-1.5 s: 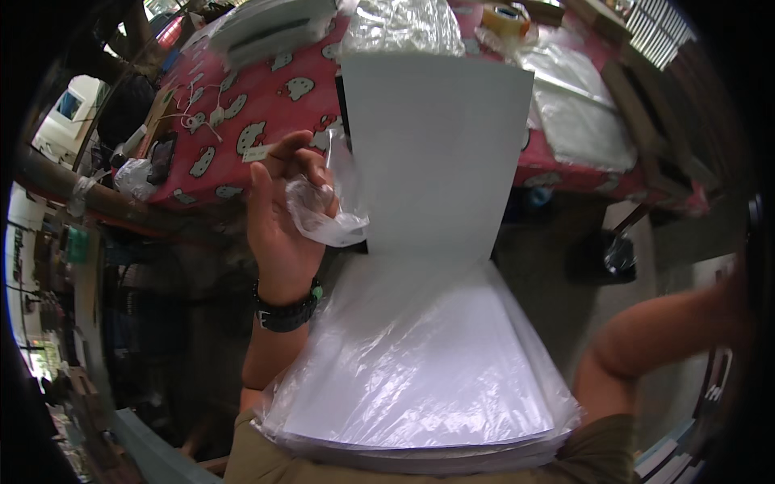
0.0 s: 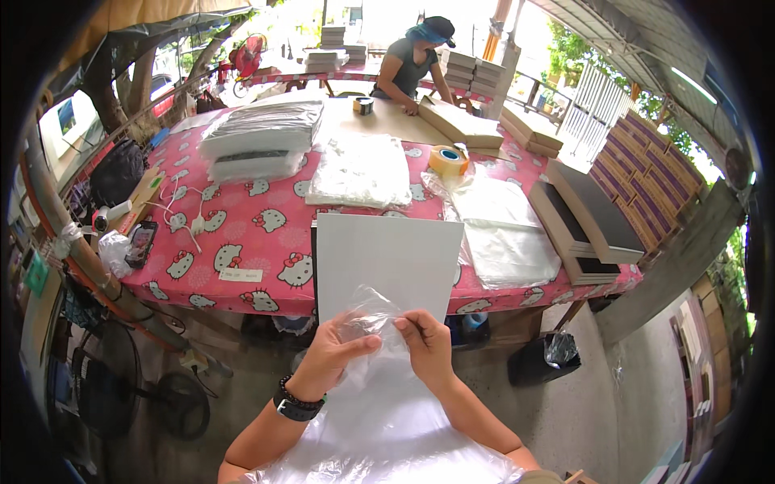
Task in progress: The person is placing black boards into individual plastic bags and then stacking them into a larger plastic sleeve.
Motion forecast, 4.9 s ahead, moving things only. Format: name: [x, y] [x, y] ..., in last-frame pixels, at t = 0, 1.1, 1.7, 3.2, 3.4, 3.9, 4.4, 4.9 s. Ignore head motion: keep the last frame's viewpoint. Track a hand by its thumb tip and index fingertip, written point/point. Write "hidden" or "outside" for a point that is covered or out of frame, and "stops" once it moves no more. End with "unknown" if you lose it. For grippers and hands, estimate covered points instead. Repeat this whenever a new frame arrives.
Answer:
clear plastic bag: [373, 339] [367, 369] [378, 364] [407, 371] [358, 371] [362, 307] [391, 246] [403, 271]
black and white board: [387, 272] [387, 272] [387, 272] [387, 272] [387, 272] [387, 272] [387, 272] [391, 315]
left hand: [376, 330]/[381, 328] [360, 333]/[366, 326] [346, 321]/[362, 325] [239, 348]/[276, 344] [238, 325]/[283, 318] [250, 289]/[268, 265] [311, 240]/[316, 216] [300, 260]/[303, 265]
right hand: [401, 319]/[401, 326] [397, 325]/[398, 325] [402, 319]/[399, 325] [474, 355]/[448, 346] [457, 396]/[427, 391] [455, 315]/[441, 287] [469, 250]/[474, 230] [491, 268]/[485, 268]

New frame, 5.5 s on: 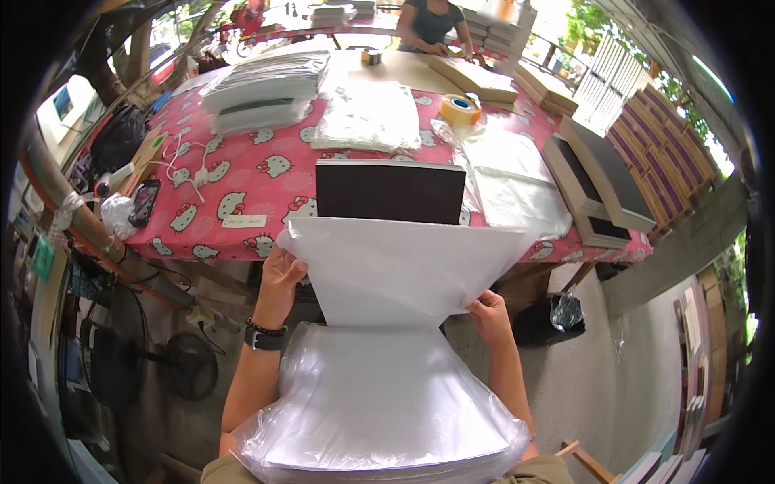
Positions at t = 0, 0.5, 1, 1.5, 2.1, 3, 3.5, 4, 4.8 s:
clear plastic bag: [397, 264] [395, 260] [399, 266] [385, 421] [385, 423] [382, 402] [388, 366] stops
black and white board: [397, 269] [394, 263] [398, 268] [385, 421] [385, 423] [382, 402] [388, 366] stops
bunch of clear plastic bags: hidden hidden hidden hidden hidden hidden [526, 199] [519, 203] [524, 182]
left hand: [302, 260]/[300, 234] [307, 266]/[306, 246] [324, 307]/[316, 306] [305, 352]/[311, 342] [312, 319]/[310, 316] [333, 382]/[355, 370] [316, 327]/[325, 324] [315, 326]/[326, 324] [302, 306]/[301, 297]
right hand: [467, 299]/[463, 292] [464, 297]/[462, 291] [463, 311]/[460, 307] [461, 343]/[456, 335] [444, 316]/[443, 314] [428, 389]/[392, 376] [494, 243]/[493, 244] [510, 214]/[510, 216] [561, 173]/[560, 176]

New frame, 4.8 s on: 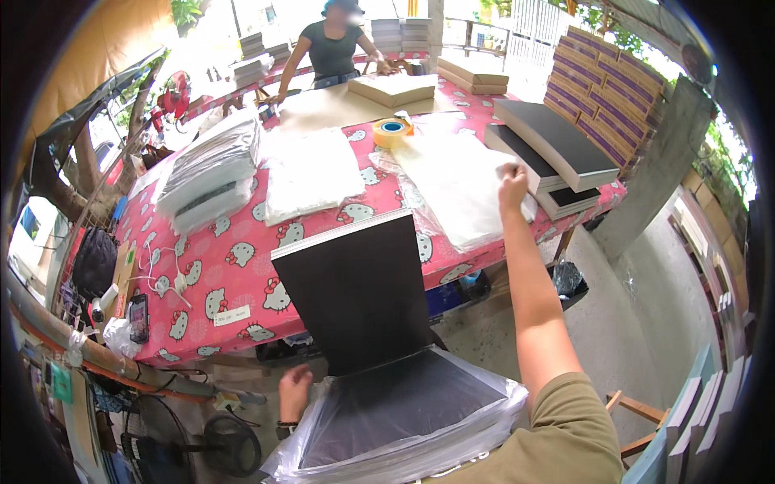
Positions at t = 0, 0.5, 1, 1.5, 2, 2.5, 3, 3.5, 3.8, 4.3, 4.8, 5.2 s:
bunch of clear plastic bags: [472, 188] [409, 355] [293, 354] [319, 323] [304, 329] [325, 347] [335, 335] [329, 322] [327, 325] [320, 324] stops
left hand: [308, 372]/[305, 364] [395, 357]/[385, 312] [319, 303]/[310, 306] [334, 315]/[328, 305] [303, 307]/[305, 300] [326, 322]/[322, 314] [336, 316]/[336, 304] [344, 313]/[339, 297] [339, 314]/[336, 304] [338, 319]/[332, 312] [330, 305]/[336, 298] [317, 303]/[323, 310]
right hand: [505, 164]/[505, 167] [364, 327]/[356, 312] [383, 288]/[380, 270] [367, 304]/[367, 296] [344, 311]/[345, 306] [343, 318]/[346, 310] [349, 322]/[350, 311] [348, 308]/[350, 300] [347, 306]/[351, 300] [349, 302]/[354, 297] [352, 307]/[357, 304] [356, 292]/[361, 298]

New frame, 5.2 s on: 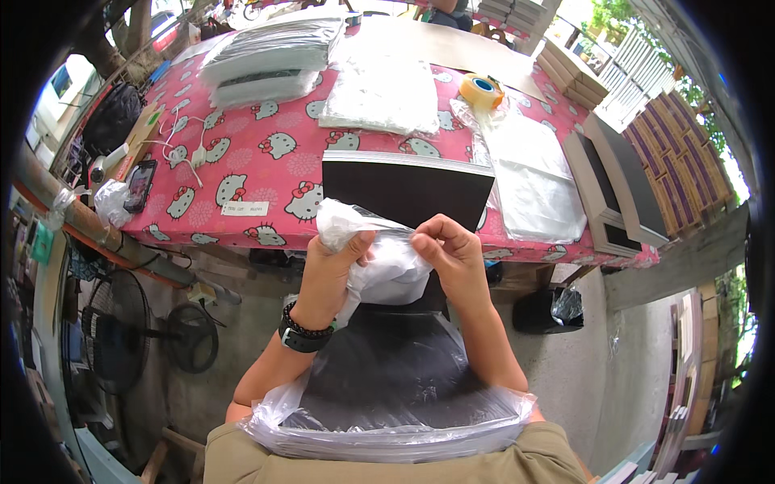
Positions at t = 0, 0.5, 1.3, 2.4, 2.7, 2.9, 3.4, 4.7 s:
bunch of clear plastic bags: [373, 257] [377, 254] [376, 270] [364, 262] [363, 274] [360, 277] [188, 234] [322, 235]
clear plastic bag: hidden hidden hidden hidden [400, 253] [405, 276] [488, 267] [407, 333]
left hand: [366, 230]/[368, 240] [395, 257]/[390, 238] [380, 242]/[383, 238] [344, 226]/[354, 238] [342, 244]/[360, 248] [360, 248]/[363, 248] [209, 249]/[220, 225] [372, 316]/[362, 262]
right hand: [417, 236]/[417, 244] [406, 246]/[403, 239] [405, 248]/[406, 251] [423, 230]/[420, 245] [437, 222]/[422, 237] [442, 259]/[431, 260] [474, 232]/[469, 224] [404, 298]/[389, 291]

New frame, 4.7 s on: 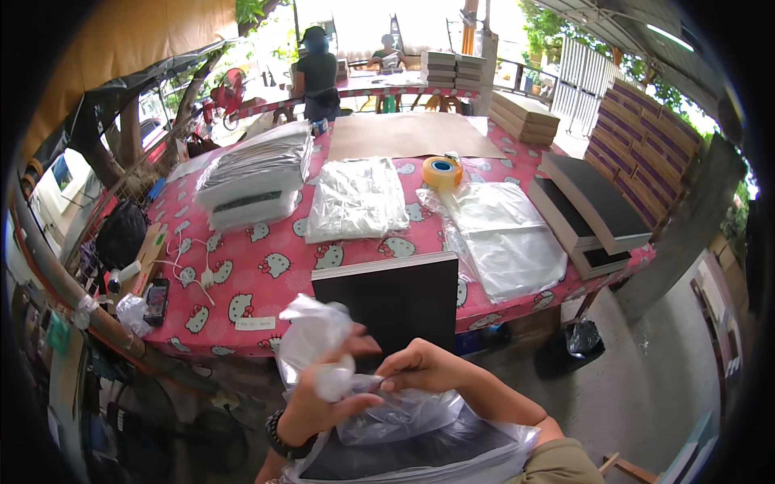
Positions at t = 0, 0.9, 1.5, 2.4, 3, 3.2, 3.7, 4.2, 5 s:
black and white board: [390, 315] [390, 315] [390, 315] [401, 376] [391, 378] [405, 405] [407, 458] stops
bunch of clear plastic bags: [315, 345] [262, 419] [306, 385] [306, 402] [307, 408] [314, 392] [307, 412] [307, 410] [221, 350]
clear plastic bag: [400, 409] [345, 419] [387, 336] [404, 368] [393, 376] [406, 405] [407, 458] stops
left hand: [367, 400]/[351, 361] [245, 387]/[264, 365] [277, 349]/[276, 318] [302, 377]/[308, 370] [316, 407]/[318, 397] [308, 421]/[309, 414] [326, 419]/[328, 408] [324, 411]/[326, 403] [204, 318]/[207, 303]
right hand: [390, 382]/[379, 379] [459, 431]/[444, 426] [471, 333]/[454, 314] [482, 343]/[473, 342] [465, 376]/[463, 367] [481, 392]/[477, 386] [485, 407]/[476, 406] [465, 377]/[462, 380] [427, 432]/[406, 426]

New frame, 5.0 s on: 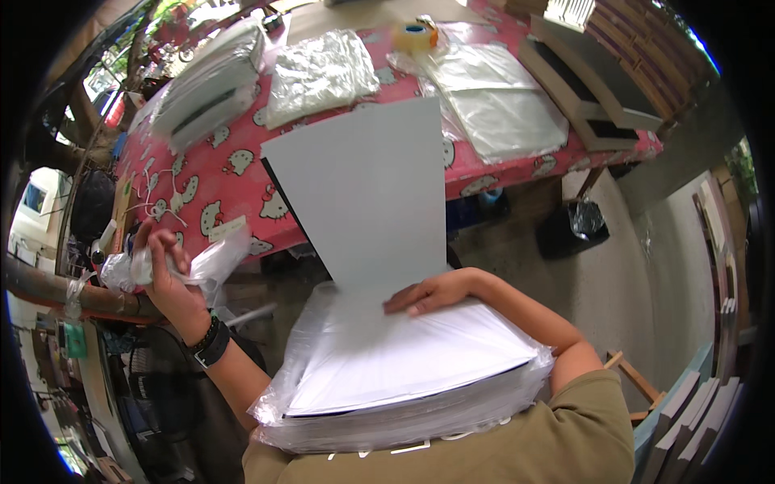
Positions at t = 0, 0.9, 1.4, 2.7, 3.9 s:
black and white board: [406, 351] [373, 347] stops
bunch of clear plastic bags: [182, 266] [307, 217] [303, 219] [265, 255] [241, 273]
clear plastic bag: [406, 351] [373, 347] stops
clear plastic bag: hidden hidden hidden [372, 222] [388, 272]
left hand: [156, 238]/[159, 221] [333, 200]/[328, 197] [322, 200]/[323, 204] [257, 242]/[270, 249] [241, 273]/[265, 267]
right hand: [423, 317]/[400, 312] [350, 200]/[357, 198] [347, 209]/[352, 206] [478, 144]/[466, 158] [442, 318]/[402, 301]

